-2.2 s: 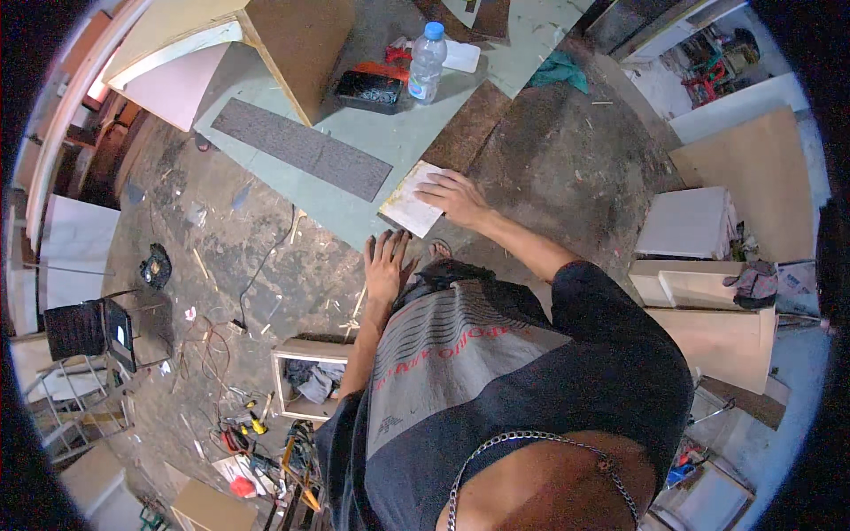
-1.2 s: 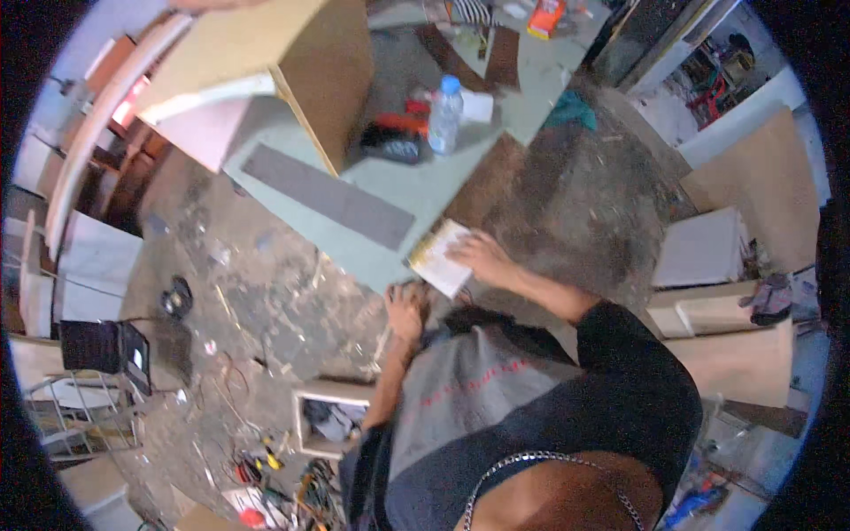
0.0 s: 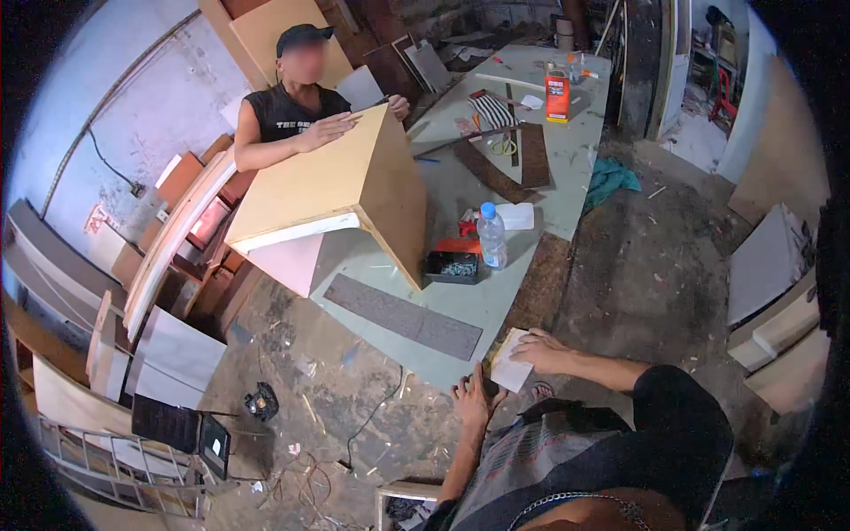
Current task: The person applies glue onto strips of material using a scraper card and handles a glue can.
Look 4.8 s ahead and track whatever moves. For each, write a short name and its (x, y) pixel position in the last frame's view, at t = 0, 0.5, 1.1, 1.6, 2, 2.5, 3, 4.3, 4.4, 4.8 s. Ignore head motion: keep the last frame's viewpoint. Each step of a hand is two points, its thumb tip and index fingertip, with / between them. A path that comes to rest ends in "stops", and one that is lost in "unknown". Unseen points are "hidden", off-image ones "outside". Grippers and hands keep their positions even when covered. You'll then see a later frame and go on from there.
white glue-stained scraper card: (511, 360) (527, 364) (544, 320) (515, 338) (516, 332) (519, 330) (522, 322) (528, 353) (536, 362) (533, 309)
right hand: (533, 367)/(513, 359) (547, 369)/(529, 364) (574, 331)/(553, 321) (536, 338)/(520, 333) (536, 335)/(520, 329) (539, 329)/(521, 328) (543, 326)/(524, 323) (552, 355)/(532, 350) (558, 365)/(537, 361) (555, 319)/(537, 308)

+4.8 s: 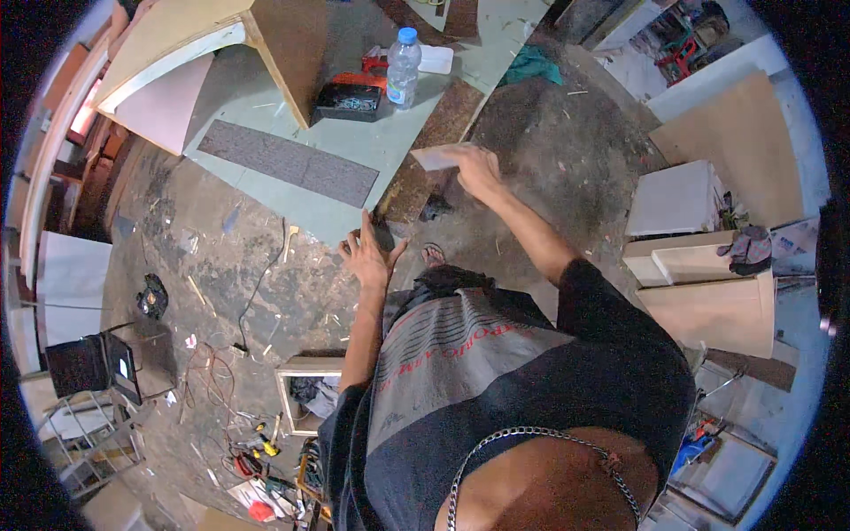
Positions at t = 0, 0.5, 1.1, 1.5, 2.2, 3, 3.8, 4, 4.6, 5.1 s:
white glue-stained scraper card: (440, 157) (403, 195) (400, 214) (392, 209) (393, 214) (396, 210) (403, 226) (384, 231) (376, 232) (400, 225)
left hand: (407, 243)/(363, 210) (407, 242)/(351, 214) (406, 243)/(351, 215) (408, 243)/(348, 215) (388, 178)/(383, 156) (397, 187)/(402, 132) stops
right hand: (465, 171)/(444, 157) (426, 196)/(409, 190) (421, 214)/(400, 211) (423, 206)/(399, 200) (417, 210)/(406, 209) (410, 219)/(411, 217) (417, 234)/(415, 226) (400, 243)/(399, 237) (397, 255)/(391, 236) (422, 231)/(411, 218)

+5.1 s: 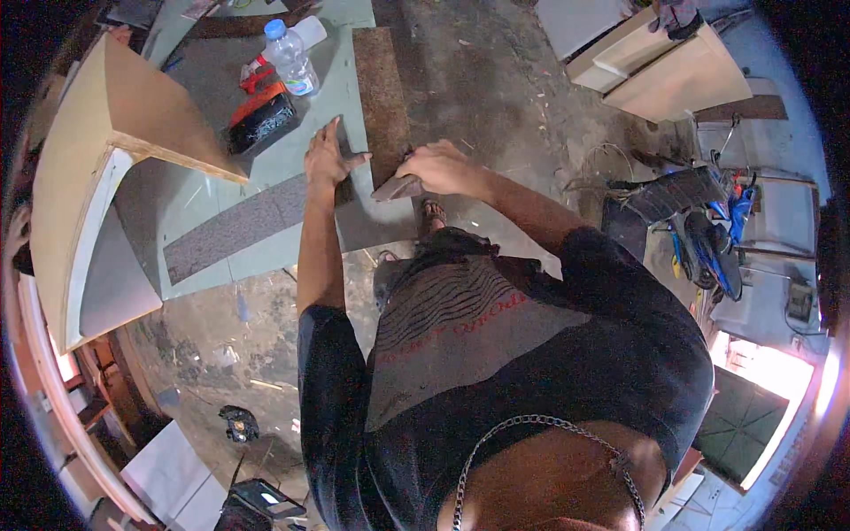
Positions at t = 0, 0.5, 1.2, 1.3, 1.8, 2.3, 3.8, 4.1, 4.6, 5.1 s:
white glue-stained scraper card: (397, 187) (406, 183) (402, 179) (404, 181) (395, 179) (388, 181) hidden (467, 84) (450, 37) (406, 15)
left hand: (368, 160)/(335, 116) (368, 161)/(335, 119) (378, 198)/(345, 184) (402, 202)/(357, 194) (422, 190)/(371, 195) (418, 190)/(359, 208) (419, 203)/(351, 205) (404, 193)/(345, 210) (347, 227)/(327, 242) (347, 214)/(325, 238)
right hand: (419, 177)/(402, 174) (423, 172)/(409, 174) (417, 160)/(410, 164) (418, 159)/(410, 164) (407, 155)/(397, 162) (400, 156)/(390, 161) (443, 124)/(442, 124) (481, 87)/(476, 80) (460, 50)/(449, 36) (415, 27)/(406, 14)

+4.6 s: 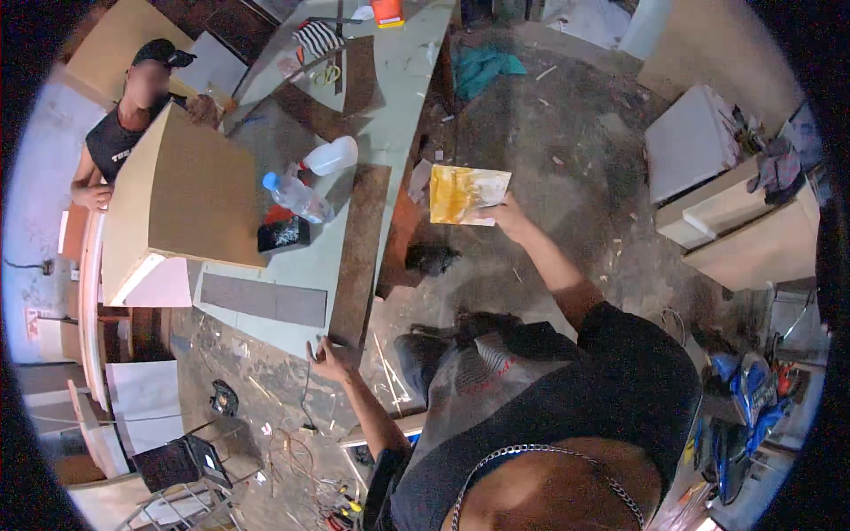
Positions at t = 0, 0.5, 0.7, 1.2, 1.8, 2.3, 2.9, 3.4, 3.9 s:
white glue-stained scraper card: (469, 195) (432, 159) (425, 141) (483, 93) (488, 49) (504, 10) outside outside outside
brown laminate strip: (359, 255) (359, 255) (358, 244) (364, 249) (386, 237) (358, 65) (297, 66) (307, 61) (312, 66)
left hand: (325, 338)/(309, 339) (318, 334)/(298, 342) (374, 283)/(338, 271) (390, 274)/(336, 257) (409, 249)/(365, 243) (380, 74)/(344, 64) (316, 65)/(286, 63) (324, 58)/(297, 57) (321, 53)/(299, 63)
right hand: (473, 214)/(471, 193) (435, 178)/(435, 156) (430, 158)/(431, 139) (487, 106)/(487, 94) (495, 58)/(491, 48) (508, 17)/(508, 11) outside outside outside

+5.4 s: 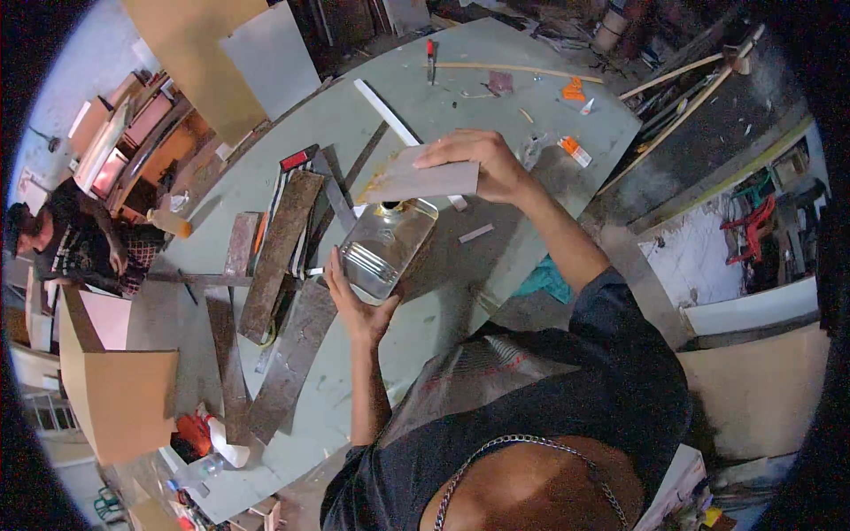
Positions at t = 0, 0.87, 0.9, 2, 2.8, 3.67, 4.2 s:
white glue-stained scraper card: (418, 177) (453, 158) (448, 158) (445, 211) (414, 152) (415, 175) (440, 195)
right hand: (444, 177)/(422, 164) (480, 166)/(457, 146) (476, 166)/(454, 147) (472, 209)/(455, 202) (444, 158)/(425, 133) (443, 182)/(423, 155) (464, 194)/(445, 179)

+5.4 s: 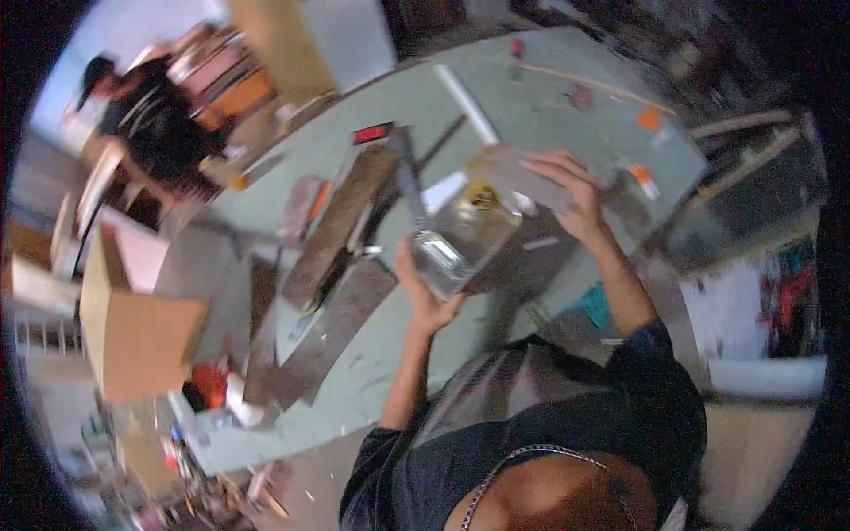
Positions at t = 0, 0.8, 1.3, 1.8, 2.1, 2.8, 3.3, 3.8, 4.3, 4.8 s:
white glue-stained scraper card: (522, 175) (519, 209) (554, 186) (560, 106) (503, 186) (480, 198) (469, 196) (470, 192) (471, 175) (482, 175)
left hand: (469, 290)/(407, 243) (469, 285)/(403, 243) (468, 285)/(403, 243) (467, 283)/(405, 240) (476, 282)/(416, 237) (464, 282)/(397, 249) (454, 280)/(385, 259) (465, 287)/(409, 274) (491, 371)/(475, 351) (393, 392)/(378, 391)
right hand: (545, 190)/(531, 161) (546, 223)/(532, 199) (581, 200)/(566, 179) (588, 159)/(579, 123) (540, 200)/(510, 170) (526, 213)/(486, 204) (519, 214)/(479, 203) (524, 213)/(482, 203) (528, 213)/(486, 190) (576, 240)/(589, 210)

